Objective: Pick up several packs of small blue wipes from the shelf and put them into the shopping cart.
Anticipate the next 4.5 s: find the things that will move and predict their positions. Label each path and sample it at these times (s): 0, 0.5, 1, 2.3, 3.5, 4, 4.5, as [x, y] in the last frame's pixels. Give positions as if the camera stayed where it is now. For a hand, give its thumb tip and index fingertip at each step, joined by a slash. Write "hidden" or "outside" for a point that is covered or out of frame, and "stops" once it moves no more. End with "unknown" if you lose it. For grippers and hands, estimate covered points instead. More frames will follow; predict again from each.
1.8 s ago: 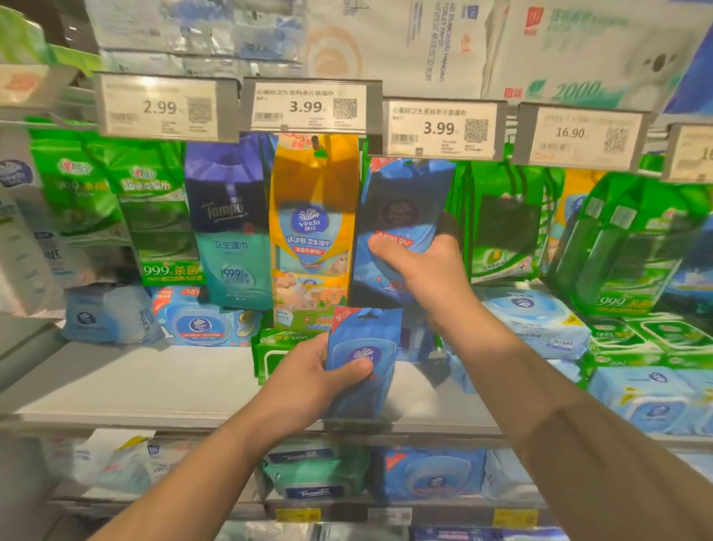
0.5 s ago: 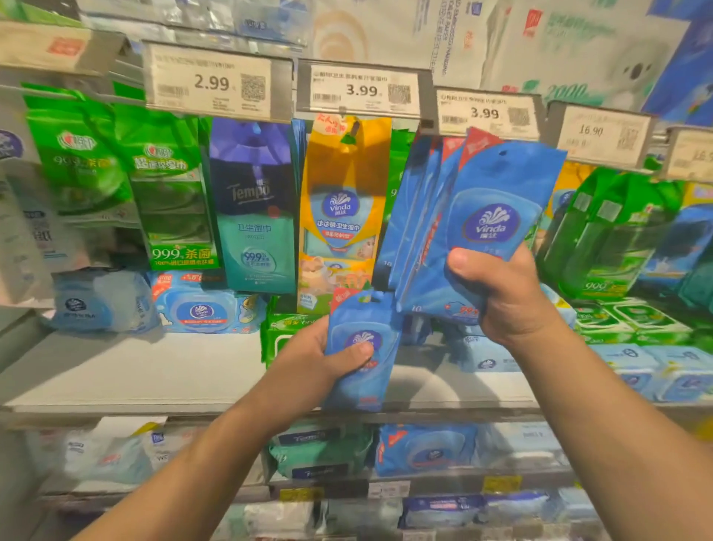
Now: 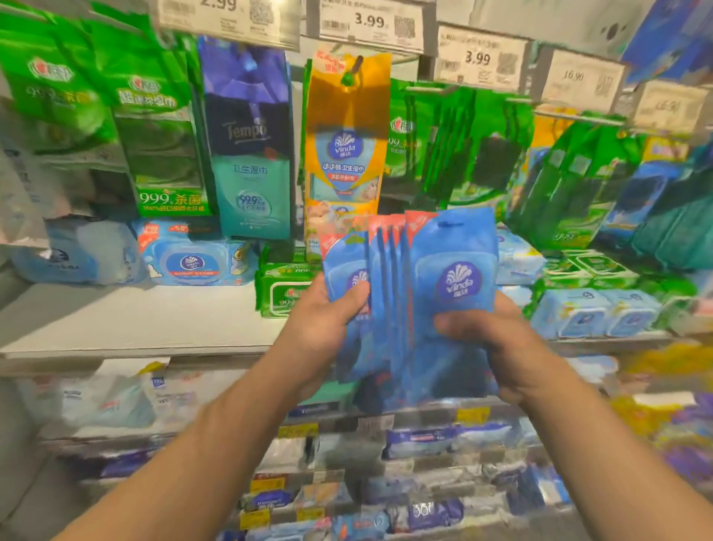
bunch of slim blue wipe packs: [429, 307] [367, 479] hidden hidden outside outside outside
left hand: [365, 285]/[373, 270] [345, 428]/[318, 388] unknown
right hand: [438, 343]/[433, 303] [398, 531]/[313, 432] unknown

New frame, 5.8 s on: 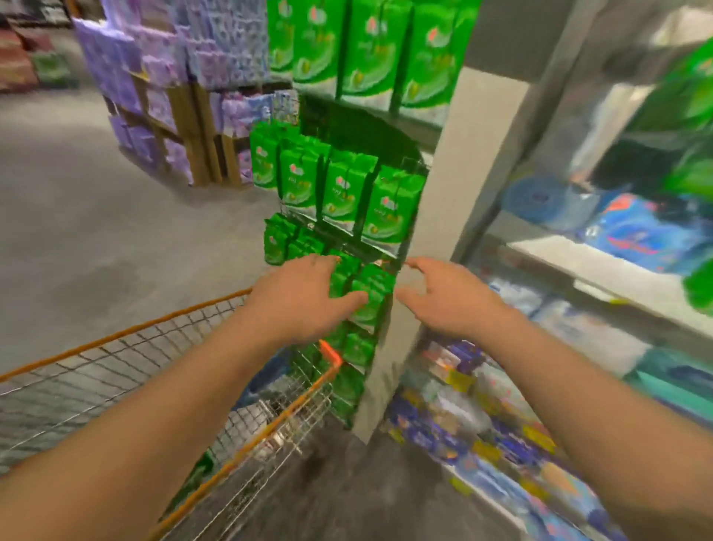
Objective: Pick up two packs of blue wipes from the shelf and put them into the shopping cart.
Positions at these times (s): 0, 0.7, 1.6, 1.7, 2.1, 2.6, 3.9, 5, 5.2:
two large light blue wipe packs: hidden outside outside outside outside outside outside [325, 510] [245, 455]
left hand: [366, 292]/[334, 251] outside outside outside outside outside outside [241, 527]/[271, 468] [158, 456]/[197, 430]
right hand: [393, 288]/[404, 267] outside outside outside outside outside outside [357, 451]/[328, 471] [271, 404]/[250, 420]

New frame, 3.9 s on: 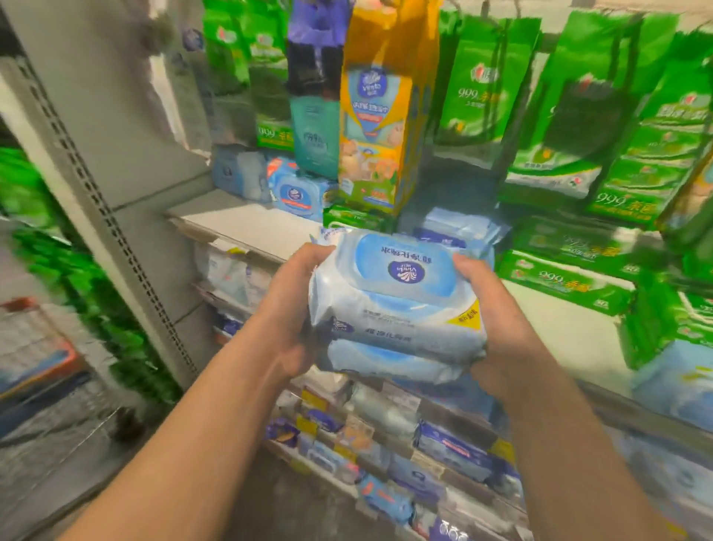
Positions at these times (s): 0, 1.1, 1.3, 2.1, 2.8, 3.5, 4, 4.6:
two large light blue wipe packs: [398, 305] outside outside outside outside outside stops
left hand: [341, 256]/[375, 259] outside outside outside outside outside outside outside
right hand: [443, 254]/[402, 264] outside outside outside outside outside outside outside

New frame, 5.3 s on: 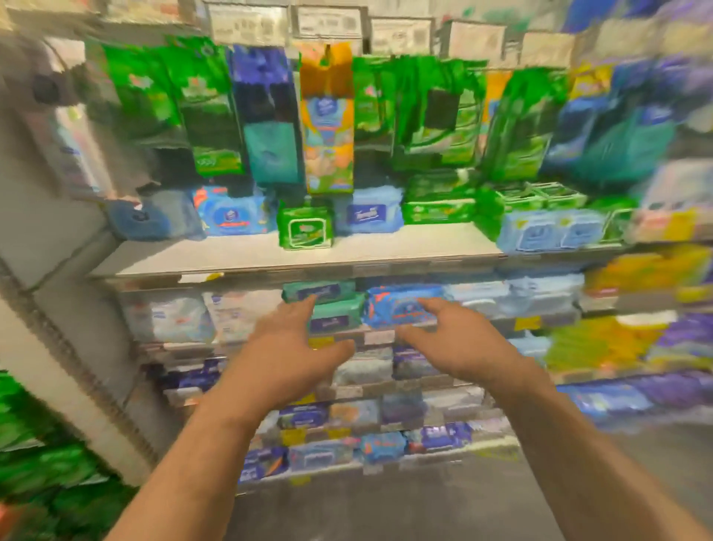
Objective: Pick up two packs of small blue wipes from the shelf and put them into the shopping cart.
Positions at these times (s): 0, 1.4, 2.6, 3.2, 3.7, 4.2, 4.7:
two small light blue wipe packs: [550, 230] [550, 219] [405, 250] outside outside outside outside
left hand: [347, 341]/[311, 289] [535, 226]/[523, 209] [364, 238]/[358, 263] outside/[9, 505] outside outside outside
right hand: [397, 327]/[407, 310] [568, 241]/[574, 211] [383, 267]/[372, 251] outside outside outside outside

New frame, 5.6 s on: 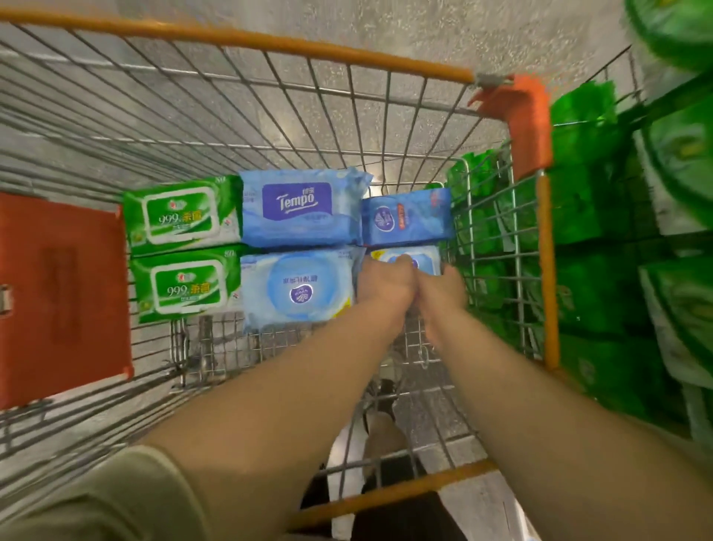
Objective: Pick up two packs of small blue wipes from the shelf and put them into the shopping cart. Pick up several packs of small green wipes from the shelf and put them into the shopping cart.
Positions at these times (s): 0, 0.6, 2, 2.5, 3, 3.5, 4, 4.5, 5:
left hand: [406, 264]/[390, 262] outside/[243, 321] unknown
right hand: [397, 267]/[415, 268] [520, 393]/[542, 273] unknown

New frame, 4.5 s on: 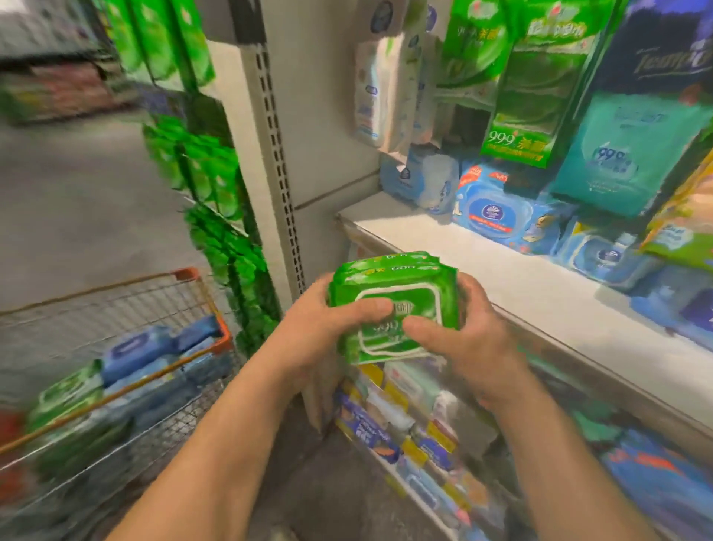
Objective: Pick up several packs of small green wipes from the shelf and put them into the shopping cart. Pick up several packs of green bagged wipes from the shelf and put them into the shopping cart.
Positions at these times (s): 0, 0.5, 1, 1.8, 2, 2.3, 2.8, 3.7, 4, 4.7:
bunch of small green wipe packs: [393, 309] [177, 324] [126, 334] [170, 331] [178, 335] stops
left hand: [391, 317]/[396, 288] [153, 331]/[168, 313] [106, 334]/[114, 335] [166, 319]/[172, 339] [175, 332]/[178, 341] [172, 335]/[173, 344] [137, 330]/[122, 338] [39, 295]/[39, 263] [89, 283]/[102, 230] [379, 324]/[378, 232]
right hand: [404, 334]/[424, 280] [163, 333]/[208, 299] [122, 336]/[151, 316] [164, 324]/[182, 322] [175, 333]/[182, 329] [176, 336]/[183, 333] [171, 327]/[184, 323] [91, 277]/[129, 248] [154, 274]/[201, 252] [492, 362]/[544, 318]

